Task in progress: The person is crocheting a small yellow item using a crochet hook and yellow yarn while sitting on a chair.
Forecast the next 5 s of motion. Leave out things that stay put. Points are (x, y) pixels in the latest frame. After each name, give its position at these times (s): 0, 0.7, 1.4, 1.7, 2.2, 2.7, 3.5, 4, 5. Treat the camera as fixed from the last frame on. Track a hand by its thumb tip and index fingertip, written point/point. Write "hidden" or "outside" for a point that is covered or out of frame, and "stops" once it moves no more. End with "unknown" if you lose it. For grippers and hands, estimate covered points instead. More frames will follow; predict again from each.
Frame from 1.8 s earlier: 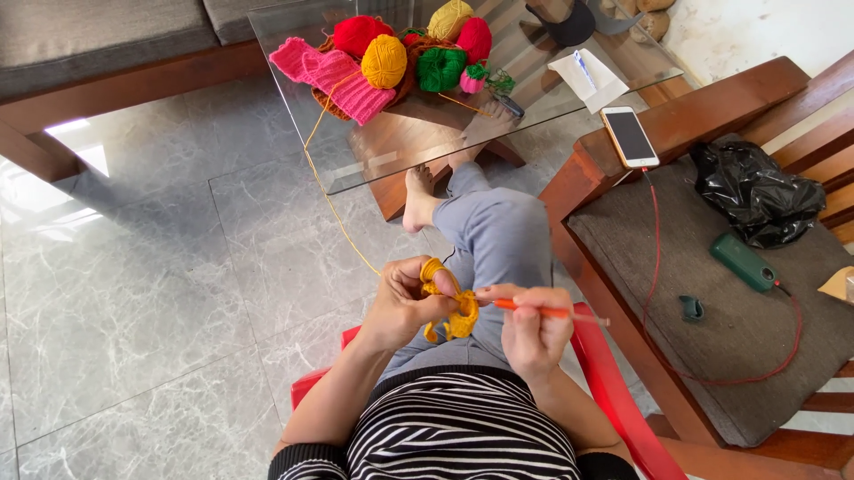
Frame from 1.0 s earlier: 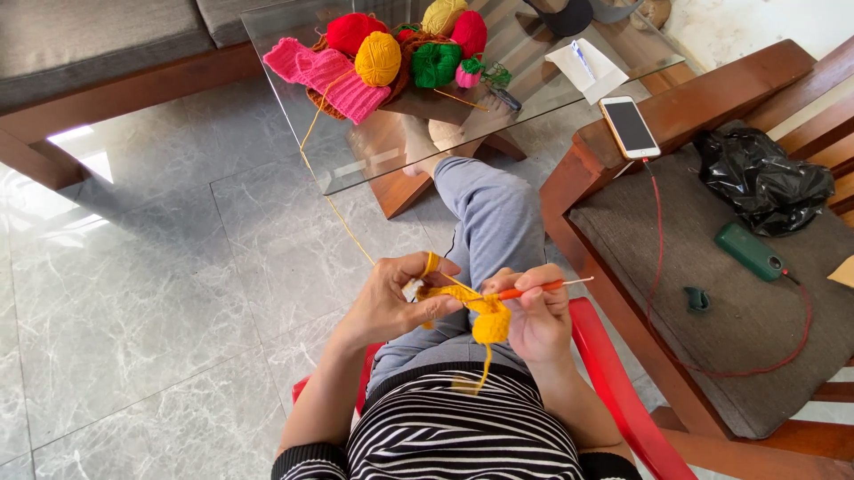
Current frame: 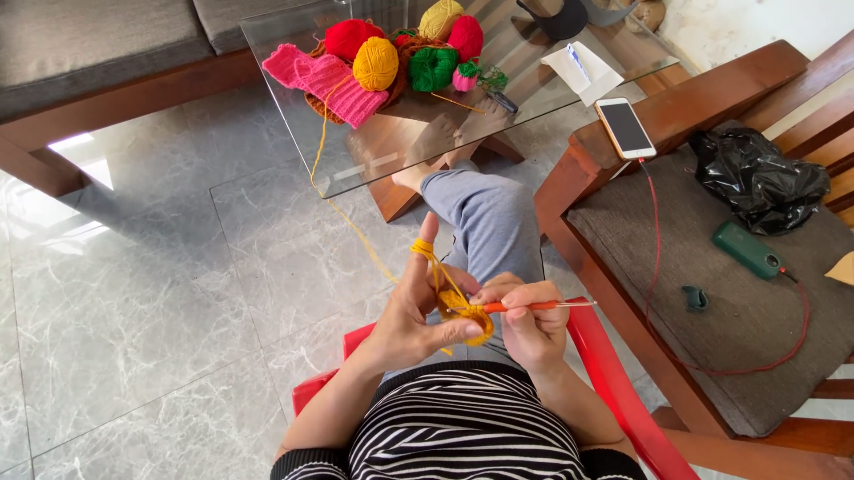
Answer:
orange crochet hook: (526, 307) (526, 326) (535, 337) (544, 329) (535, 305) (545, 300) (528, 318) (489, 331) (519, 353)
small yellow crochet piece: (468, 319) (471, 320) (464, 325) (456, 333) (453, 334) (466, 326) (473, 324) (458, 320) (457, 326)
left hand: (481, 334)/(427, 218) (477, 315)/(439, 240) (466, 314)/(439, 233) (459, 325)/(459, 257) (452, 325)/(461, 267) (469, 316)/(470, 265) (482, 316)/(473, 253) (473, 316)/(452, 240) (462, 306)/(445, 244)
right hand: (516, 311)/(509, 307) (514, 325)/(508, 319) (528, 343)/(518, 331) (544, 333)/(532, 325) (538, 309)/(524, 303) (549, 301)/(537, 298) (520, 326)/(507, 314) (477, 340)/(479, 337) (509, 356)/(503, 346)

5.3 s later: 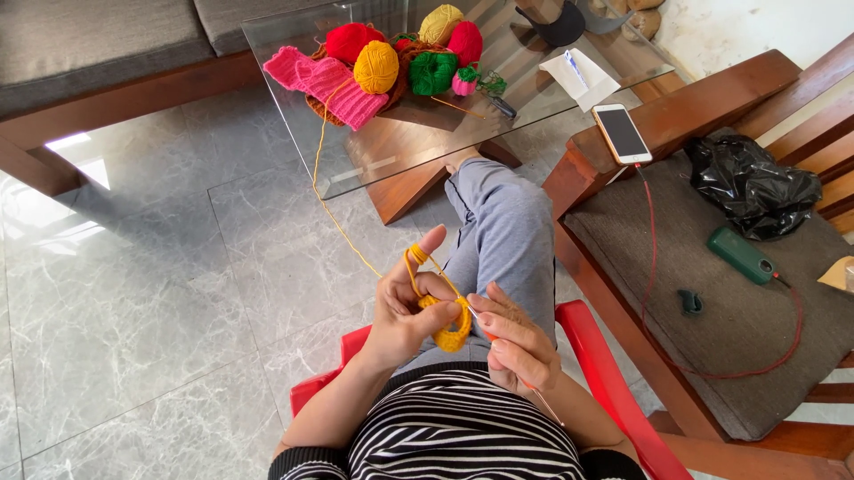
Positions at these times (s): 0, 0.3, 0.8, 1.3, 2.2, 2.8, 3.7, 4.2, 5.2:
orange crochet hook: (510, 357) (509, 358) (508, 358) (491, 332) (503, 341) (530, 339) (528, 304) (515, 297) (522, 288)
small yellow crochet piece: (451, 325) (452, 323) (464, 333) (459, 324) (454, 318) (429, 332) (442, 330) (465, 306) (474, 313)
left hand: (455, 304)/(436, 231) (456, 303)/(444, 238) (473, 318)/(436, 236) (464, 305)/(425, 232) (455, 300)/(429, 236) (444, 317)/(462, 275) (452, 331)/(460, 273) (479, 299)/(456, 250) (473, 317)/(469, 279)
right hand: (497, 361)/(499, 351) (497, 363)/(499, 353) (486, 357)/(486, 350) (475, 339)/(475, 334) (488, 348)/(488, 339) (524, 340)/(509, 336) (533, 307)/(522, 304) (509, 297)/(502, 296) (531, 289)/(519, 287)

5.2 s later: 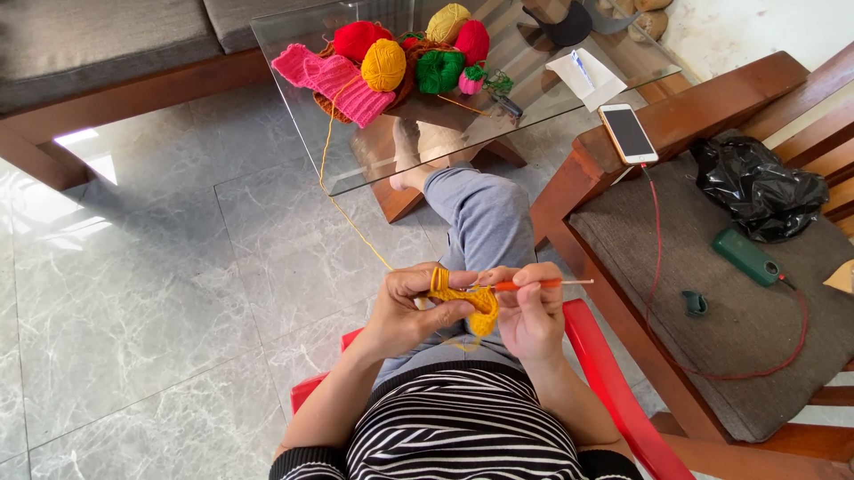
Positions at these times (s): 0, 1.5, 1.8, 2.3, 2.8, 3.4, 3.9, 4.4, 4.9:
orange crochet hook: (526, 285) (484, 326) (490, 327) (527, 316) (527, 299) (534, 304) (526, 326) (492, 344) (507, 328)
small yellow crochet piece: (478, 309) (447, 298) (452, 307) (455, 310) (488, 315) (492, 333) (473, 322) (454, 317) (460, 313)
left hand: (477, 313)/(474, 276) (469, 293)/(457, 256) (471, 306)/(455, 247) (461, 302)/(453, 273) (463, 311)/(456, 297) (391, 290)/(415, 307) (478, 317)/(419, 224) (467, 316)/(409, 233) (469, 311)/(424, 224)
right hand: (535, 287)/(524, 284) (463, 323)/(469, 313) (474, 333)/(476, 323) (524, 318)/(516, 313) (528, 301)/(519, 297) (540, 309)/(526, 306) (518, 328)/(507, 321) (479, 341)/(483, 339) (499, 342)/(492, 327)

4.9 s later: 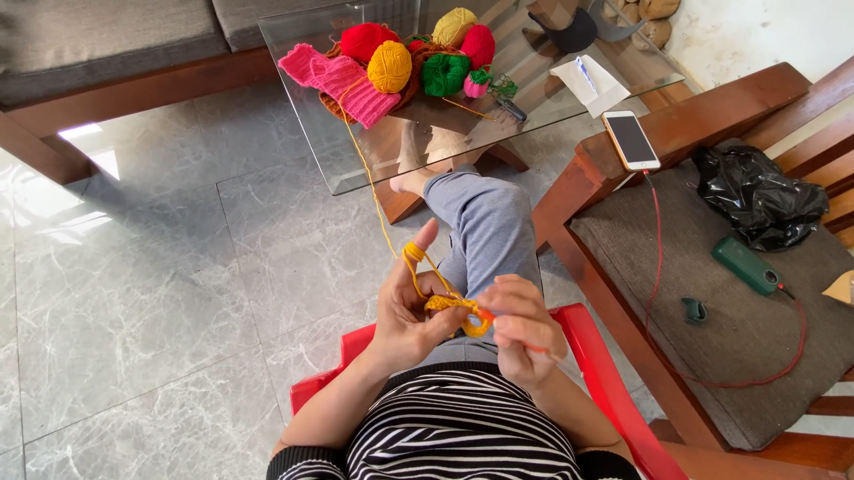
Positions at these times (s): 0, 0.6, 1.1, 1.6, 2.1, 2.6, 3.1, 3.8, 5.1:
orange crochet hook: (510, 331) (529, 337) (529, 343) (525, 346) (539, 335) (543, 330) (538, 336) (536, 318) (544, 316)
small yellow crochet piece: (463, 315) (460, 326) (439, 333) (451, 326) (448, 332) (458, 326) (464, 319) (470, 319) (471, 324)
left hand: (472, 313)/(429, 225) (470, 321)/(455, 244) (454, 327)/(464, 261) (461, 324)/(461, 256) (460, 330)/(467, 266) (471, 328)/(471, 272) (476, 320)/(469, 271) (469, 305)/(472, 277) (476, 309)/(472, 297)
right hand: (502, 344)/(494, 330) (517, 347)/(509, 333) (517, 354)/(510, 341) (508, 355)/(505, 338) (533, 349)/(523, 337) (536, 339)/(530, 327) (523, 341)/(518, 327) (540, 329)/(523, 315) (542, 323)/(526, 313)

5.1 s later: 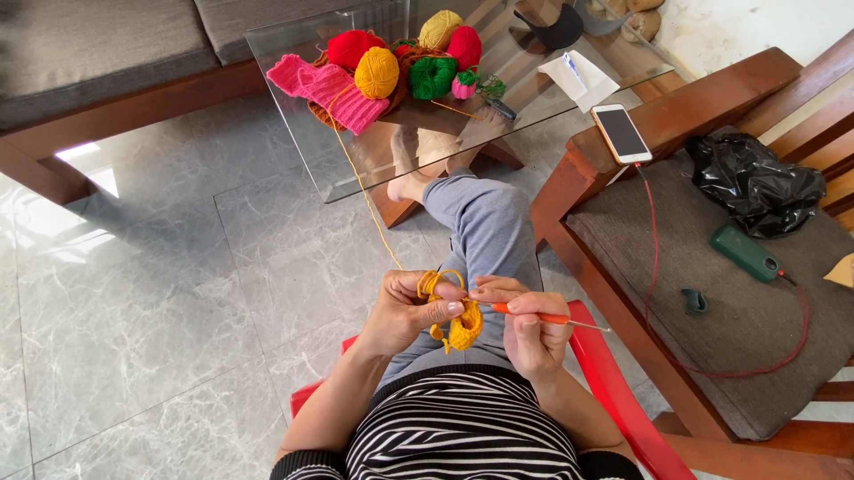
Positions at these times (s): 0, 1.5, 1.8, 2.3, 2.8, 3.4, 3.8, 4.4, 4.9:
orange crochet hook: (534, 313) (534, 304) (522, 317) (502, 337) (517, 326) (501, 337) (503, 321) (524, 293) (514, 326)
small yellow crochet piece: (462, 325) (465, 309) (472, 313) (456, 305) (476, 302) (461, 314) (467, 299) (454, 311) (448, 299)
left hand: (467, 310)/(463, 298) (472, 310)/(396, 223) (478, 318)/(392, 220) (471, 302)/(391, 219) (446, 272)/(400, 212) (469, 311)/(451, 244) (478, 309)/(454, 238) (457, 306)/(459, 271) (454, 293)/(455, 267)
right hand: (531, 321)/(516, 312) (536, 307)/(519, 302) (517, 320)/(504, 311) (478, 334)/(476, 324) (502, 317)/(497, 309) (481, 332)/(480, 323) (484, 320)/(483, 309) (525, 293)/(509, 294) (493, 323)/(488, 313)

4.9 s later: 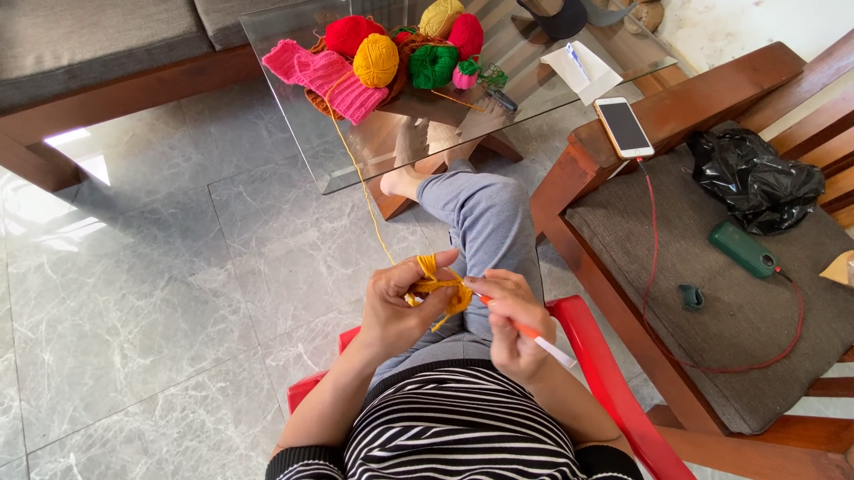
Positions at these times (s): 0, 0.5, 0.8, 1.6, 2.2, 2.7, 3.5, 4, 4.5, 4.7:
orange crochet hook: (518, 323) (506, 323) (518, 324) (516, 293) (515, 302) (522, 312) (506, 317) (524, 332) (531, 343) (529, 340)
small yellow crochet piece: (450, 295) (460, 310) (448, 304) (474, 325) (474, 335) (459, 328) (462, 313) (451, 319) (429, 336) (425, 339)
left hand: (456, 288)/(457, 261) (465, 308)/(461, 256) (453, 300)/(448, 267) (449, 299)/(444, 223) (440, 268)/(434, 282) (472, 329)/(466, 269) (463, 303)/(451, 251) (461, 308)/(455, 280) (445, 327)/(444, 307) (443, 328)/(445, 311)
right hand: (496, 319)/(491, 309) (491, 329)/(487, 317) (505, 326)/(501, 313) (522, 293)/(508, 294) (519, 300)/(509, 301) (511, 314)/(502, 310) (492, 323)/(485, 311) (513, 338)/(506, 325) (525, 350)/(516, 339) (519, 351)/(505, 341)

